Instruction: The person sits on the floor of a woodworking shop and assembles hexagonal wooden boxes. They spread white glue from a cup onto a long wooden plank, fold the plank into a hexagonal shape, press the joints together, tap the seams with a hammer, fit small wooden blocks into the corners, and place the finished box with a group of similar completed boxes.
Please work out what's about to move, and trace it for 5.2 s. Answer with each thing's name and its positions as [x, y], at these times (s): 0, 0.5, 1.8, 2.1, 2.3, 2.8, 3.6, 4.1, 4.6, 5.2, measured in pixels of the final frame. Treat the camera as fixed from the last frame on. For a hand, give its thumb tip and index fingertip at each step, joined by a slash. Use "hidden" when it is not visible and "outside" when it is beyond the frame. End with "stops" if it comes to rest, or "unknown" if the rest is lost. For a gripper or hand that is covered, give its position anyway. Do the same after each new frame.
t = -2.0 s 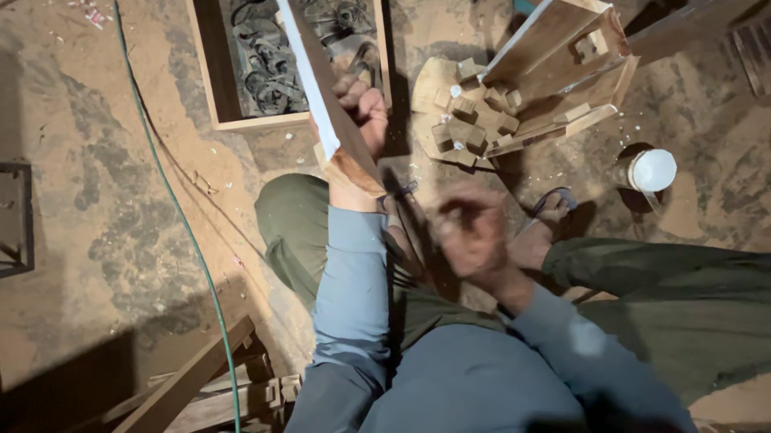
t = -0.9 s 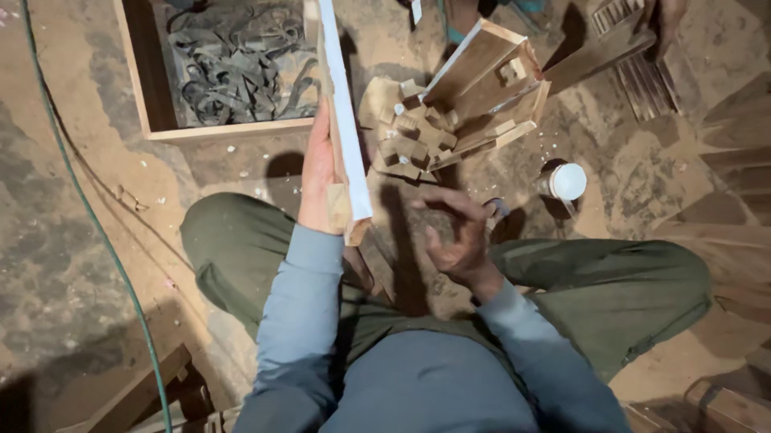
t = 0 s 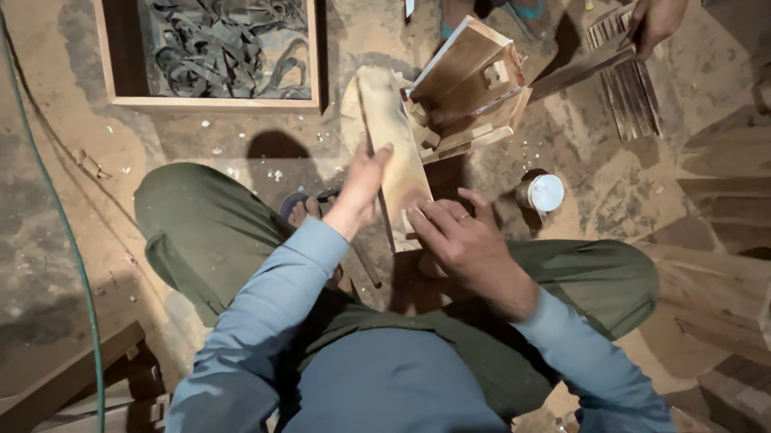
wooden plank with end blocks: [393, 156] [377, 104] [413, 41] [435, 41] [439, 48] [441, 49] [436, 54] [439, 55] [440, 58] [439, 61]
left hand: [390, 148]/[383, 135] [375, 80]/[381, 83] [411, 52]/[412, 13] [435, 49]/[432, 21] [443, 59]/[432, 31] [443, 59]/[437, 32] [437, 61]/[436, 33] [439, 63]/[445, 25] [438, 68]/[456, 23] [440, 71]/[454, 34]
right hand: [428, 245]/[412, 207] [399, 181]/[381, 109] [609, 59]/[600, 49] [594, 100]/[602, 91] [578, 103]/[590, 88] [552, 92]/[561, 74] [505, 70]/[505, 53] stops

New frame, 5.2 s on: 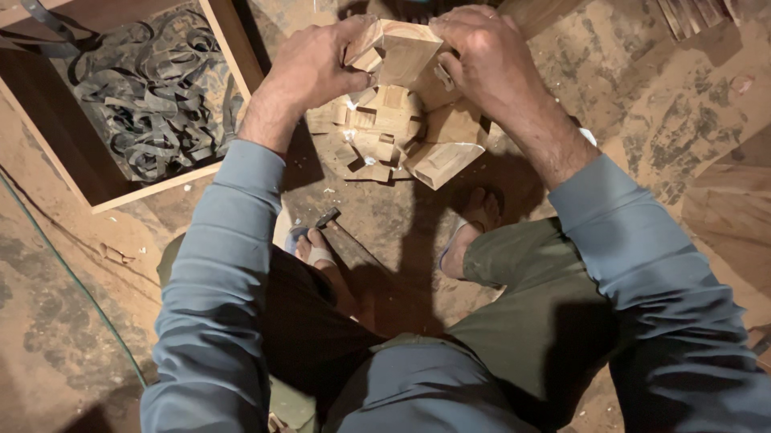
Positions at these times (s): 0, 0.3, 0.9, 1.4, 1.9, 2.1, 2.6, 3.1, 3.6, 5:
wooden plank with end blocks: [366, 58] [366, 57] [365, 60] [366, 85] stops
wooden plank with end blocks: hidden hidden hidden hidden hidden [559, 278] [555, 279] [587, 272] [684, 241] [424, 261]
flat metal glue spreader: [561, 182] [561, 182] [561, 182] [561, 182] [561, 182] [561, 182] [561, 182] [561, 182] hidden [570, 158]
left hand: [364, 80]/[366, 26] [364, 82]/[366, 27] [369, 92]/[369, 14] [348, 10]/[329, 0] [275, 108]/[255, 127] [268, 170]/[257, 190] [323, 243]/[313, 261] [394, 276]/[383, 280] [590, 314]/[605, 245] [424, 272]/[411, 259]
right hand: [442, 58]/[434, 29] [440, 60]/[435, 31] [430, 92]/[434, 25] [462, 91]/[467, 65] [620, 248]/[627, 249] [529, 277]/[549, 266] [528, 274]/[544, 273] [566, 272]/[570, 276] [678, 282]/[736, 260] [585, 173]/[579, 162]

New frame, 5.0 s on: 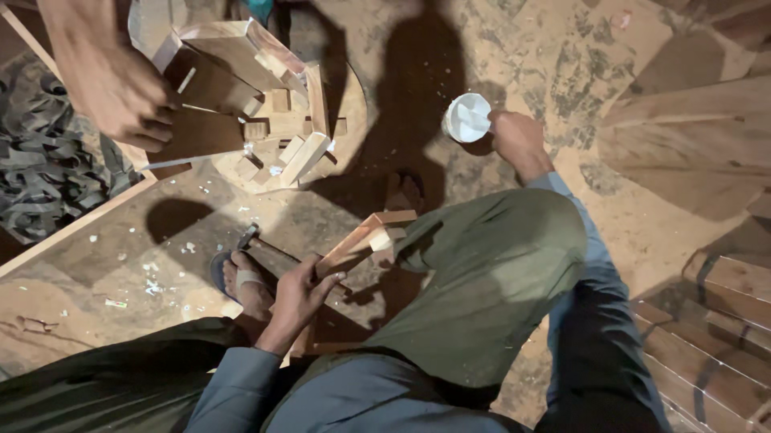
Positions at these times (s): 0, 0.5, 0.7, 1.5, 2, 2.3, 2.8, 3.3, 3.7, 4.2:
wooden plank with end blocks: [340, 265] [340, 259] [337, 251] [380, 218] [239, 261] [126, 246] [3, 265] outside [89, 295] [81, 286]
flat metal glue spreader: [477, 121] [474, 134] [477, 134] [653, 80] [261, 219] [182, 291] [173, 414] outside outside outside
left hand: [340, 277]/[327, 265] [340, 274]/[322, 267] [339, 270]/[325, 262] [363, 209]/[392, 163] [207, 261]/[235, 220] [82, 258]/[113, 209] outside outside [42, 290]/[55, 250] [33, 288]/[61, 242]
right hand: [498, 134]/[491, 124] [494, 149]/[485, 142] [487, 147]/[478, 135] [644, 172]/[661, 137] [335, 275]/[313, 239] [268, 318]/[229, 301] [278, 401]/[188, 422] outside/[256, 430] [49, 212]/outside [51, 155]/outside

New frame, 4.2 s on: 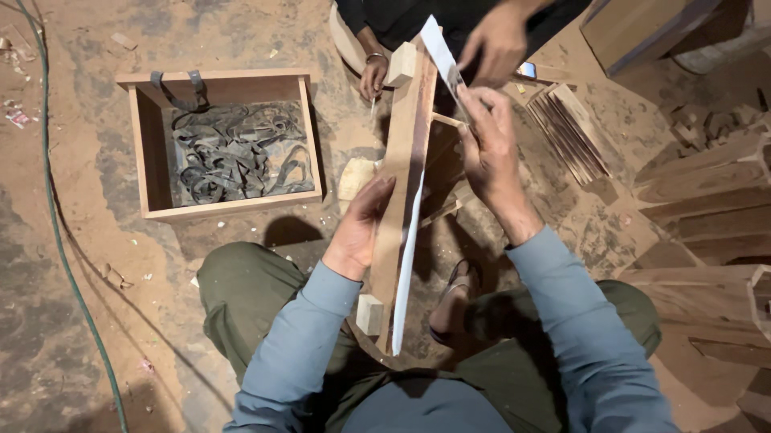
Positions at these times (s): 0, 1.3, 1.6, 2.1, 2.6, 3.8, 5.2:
flat metal glue spreader: [446, 63] [475, 113] [492, 58] [519, 36] [455, 186] [473, 188] [431, 289]
left hand: [388, 182]/[410, 168] [391, 189]/[409, 165] [394, 190]/[412, 168] [399, 191]/[416, 171] [388, 187]/[405, 166] [386, 182]/[405, 162] [399, 202]/[391, 167]
right hand: [460, 127]/[458, 89] [509, 151]/[503, 119] [529, 101]/[527, 73] [562, 84]/[555, 58] [519, 212]/[493, 192] [515, 230]/[499, 218] [496, 317]/[461, 283]

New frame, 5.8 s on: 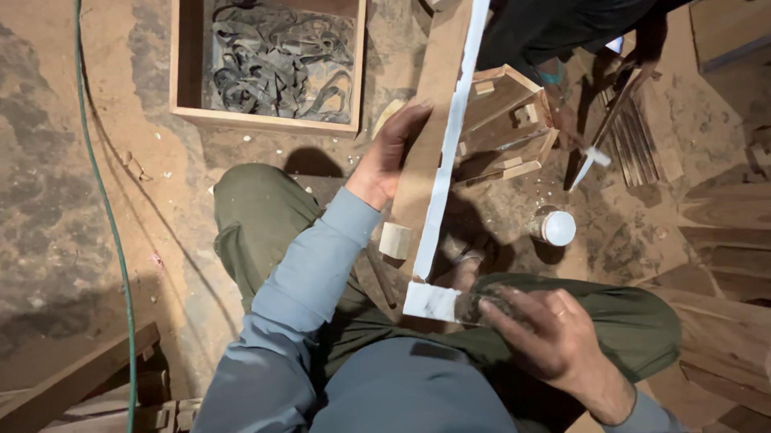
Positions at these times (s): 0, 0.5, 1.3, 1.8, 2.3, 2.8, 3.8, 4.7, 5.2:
wooden plank with end blocks: [436, 132] [444, 125] [445, 136] [436, 138] [437, 142] [440, 140] [434, 110] [399, 108] [417, 114]
flat metal glue spreader: [448, 304] [446, 254] [542, 33] [489, 115] [536, 40] outside [440, 232] [469, 185] [479, 144]
left hand: [427, 104]/[442, 103] [425, 113]/[439, 108] [430, 129]/[452, 112] [426, 128]/[449, 113] [427, 133]/[453, 113] [431, 133]/[457, 115] [418, 109]/[440, 93] [388, 95]/[408, 106] [403, 108]/[425, 115]
right hand: [511, 321]/[485, 299] [522, 272]/[489, 253] [591, 90]/[585, 49] [532, 146]/[527, 115] [573, 82]/[579, 44] [647, 33]/outside [492, 263]/[491, 229] [508, 237]/[497, 215] [518, 185]/[511, 160]

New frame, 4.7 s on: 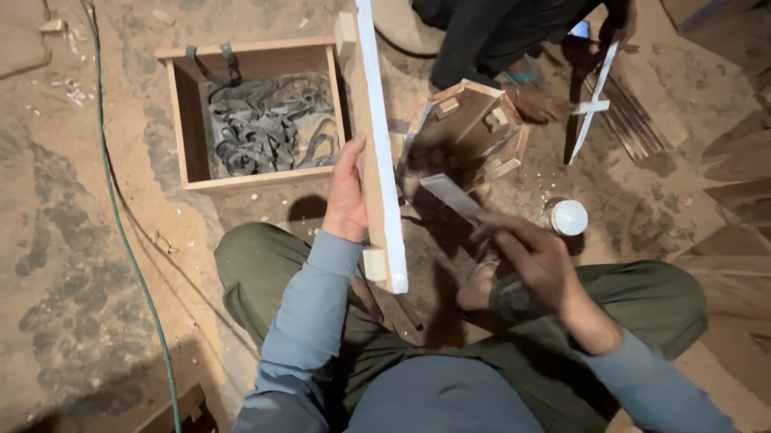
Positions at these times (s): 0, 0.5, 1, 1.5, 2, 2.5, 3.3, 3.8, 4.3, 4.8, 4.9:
wooden plank with end blocks: [373, 144] [391, 146] [327, 138] [351, 180] [364, 157] [435, 248] [471, 194] [455, 193] [463, 190] [471, 188] [471, 187]
flat metal glue spreader: [455, 201] [447, 163] [661, 219] [586, 230] hidden hidden hidden hidden hidden hidden hidden
left hand: [361, 135]/[381, 141] [377, 143]/[399, 146] [316, 137]/[331, 136] [338, 170]/[352, 168] [367, 170]/[340, 152] [428, 231]/[437, 231] [451, 191]/[489, 146] [440, 196]/[458, 177] [445, 194]/[462, 177] [456, 195]/[472, 171] [457, 195]/[471, 171]
right hand: [504, 244]/[489, 224] [494, 193]/[481, 171] [709, 232]/[705, 229] [603, 237]/[605, 235] [703, 213]/[732, 189] [477, 294]/[454, 264] [490, 212]/[496, 177] [506, 194]/[498, 170] [499, 183]/[489, 174] [503, 184]/[495, 183] [503, 184]/[497, 184]

